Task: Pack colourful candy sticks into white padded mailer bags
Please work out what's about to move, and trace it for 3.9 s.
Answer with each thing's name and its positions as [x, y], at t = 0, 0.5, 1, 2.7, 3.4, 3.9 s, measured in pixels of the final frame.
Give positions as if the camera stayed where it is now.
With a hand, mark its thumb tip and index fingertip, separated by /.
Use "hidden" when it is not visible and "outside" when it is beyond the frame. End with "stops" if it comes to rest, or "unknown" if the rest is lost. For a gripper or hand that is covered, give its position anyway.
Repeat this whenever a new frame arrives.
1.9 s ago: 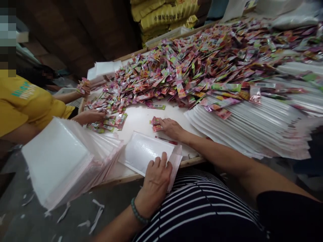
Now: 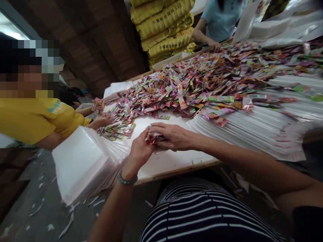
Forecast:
white padded mailer bag: [157, 147] [151, 134] [157, 114] [167, 134] [173, 164] [172, 159]
bunch of colourful candy sticks: [153, 138] [146, 123] [156, 111] hidden hidden hidden
white adhesive backing strip: hidden hidden hidden hidden [153, 134] [239, 164]
left hand: [154, 145]/[153, 127] [147, 128]/[146, 111] unknown
right hand: [158, 144]/[149, 138] [140, 116]/[138, 120] [157, 133]/[160, 120] [165, 131]/[171, 132] [155, 132]/[155, 133] [237, 155]/[239, 158]

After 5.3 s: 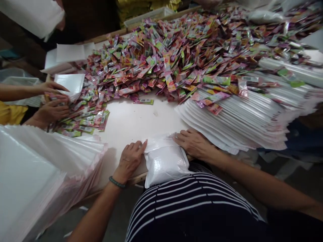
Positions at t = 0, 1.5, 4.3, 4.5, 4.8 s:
left hand: [139, 150]/[148, 142] [138, 151]/[138, 149] [149, 117]/[137, 110] [150, 118]/[137, 109] [145, 118]/[133, 108]
right hand: [180, 144]/[173, 141] [229, 36]/[220, 45] unknown

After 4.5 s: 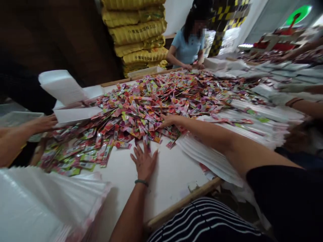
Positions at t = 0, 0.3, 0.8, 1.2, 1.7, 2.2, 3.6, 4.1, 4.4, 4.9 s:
bunch of colourful candy sticks: hidden hidden [155, 171] [153, 164] [149, 183] [172, 192] [167, 199] [168, 195] [168, 193] [161, 196]
left hand: [156, 151]/[144, 142] [152, 151]/[140, 141] [145, 185]/[146, 174] [147, 169]/[144, 171] [147, 196]/[145, 194] [168, 206]/[165, 193] [163, 166]/[163, 166] [163, 184]/[159, 175] [163, 185]/[162, 180] [158, 206]/[157, 189]
right hand: [155, 123]/[160, 115] [144, 141]/[141, 135] [162, 149]/[161, 152] [161, 161]/[160, 160] [156, 163]/[155, 161] [176, 167]/[166, 159] [169, 144]/[166, 144] [160, 165]/[156, 167] [158, 156]/[157, 157] [170, 217]/[155, 189]

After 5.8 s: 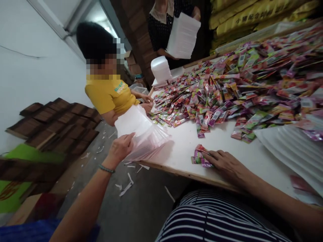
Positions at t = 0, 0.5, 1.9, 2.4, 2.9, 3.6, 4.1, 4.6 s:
white padded mailer bag: [132, 126] [189, 131] [189, 123] [195, 127] [195, 118] [178, 114] [176, 118] [195, 157]
bunch of colourful candy sticks: [202, 157] hidden [213, 143] [211, 137] [196, 114] [173, 120] hidden hidden
left hand: [132, 141]/[137, 134] [200, 144]/[203, 146] [194, 141]/[197, 137] [207, 149]/[214, 132] [186, 123]/[191, 107] [171, 125]/[170, 107] [167, 125]/[171, 109] [201, 170]/[210, 170]

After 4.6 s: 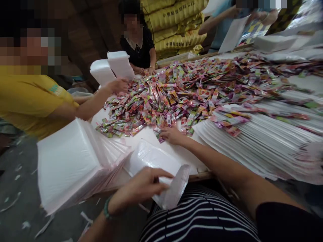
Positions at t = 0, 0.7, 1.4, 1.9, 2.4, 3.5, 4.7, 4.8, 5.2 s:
bunch of colourful candy sticks: [160, 135] [171, 143] [172, 144] [173, 144] [173, 145] [173, 145] [170, 143] [170, 143] [167, 141]
left hand: [167, 185]/[174, 180] [163, 146]/[168, 143] [169, 147]/[170, 144] [169, 147]/[171, 144] [169, 147]/[170, 143] [170, 149]/[172, 143] [173, 151]/[170, 139] [173, 151]/[169, 138] [171, 151]/[163, 127]
right hand: [163, 137]/[159, 138] [174, 139]/[170, 139] [166, 121]/[167, 119] [169, 125]/[169, 123] [171, 127]/[170, 125] [172, 124]/[172, 119] [160, 125]/[158, 126] [158, 129]/[155, 129] [165, 139]/[162, 134]

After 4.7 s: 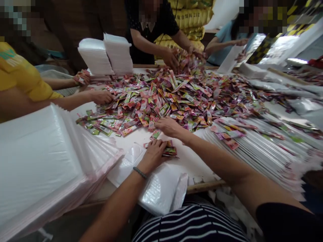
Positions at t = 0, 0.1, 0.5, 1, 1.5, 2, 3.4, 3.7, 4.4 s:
white padded mailer bag: [154, 182] [154, 182] [154, 182] [154, 182] [146, 176] [143, 173] [164, 145] [176, 159] [163, 138]
bunch of colourful candy sticks: [168, 149] [167, 150] [165, 147] [162, 144] [167, 150] [167, 148] [179, 136] [177, 141] [168, 123]
left hand: [170, 159]/[168, 145] [170, 159]/[167, 144] [167, 158]/[161, 131] [167, 152]/[163, 126] [166, 197]/[171, 196] [155, 205]/[159, 196] [185, 162]/[186, 138] [185, 163]/[189, 138] [167, 160]/[136, 127]
right hand: [158, 129]/[155, 129] [155, 132]/[151, 132] [163, 145]/[159, 138] [162, 150]/[159, 139] [172, 159]/[163, 145] [172, 151]/[164, 145] [188, 134]/[174, 131] [184, 135]/[170, 140] [169, 148]/[165, 143]

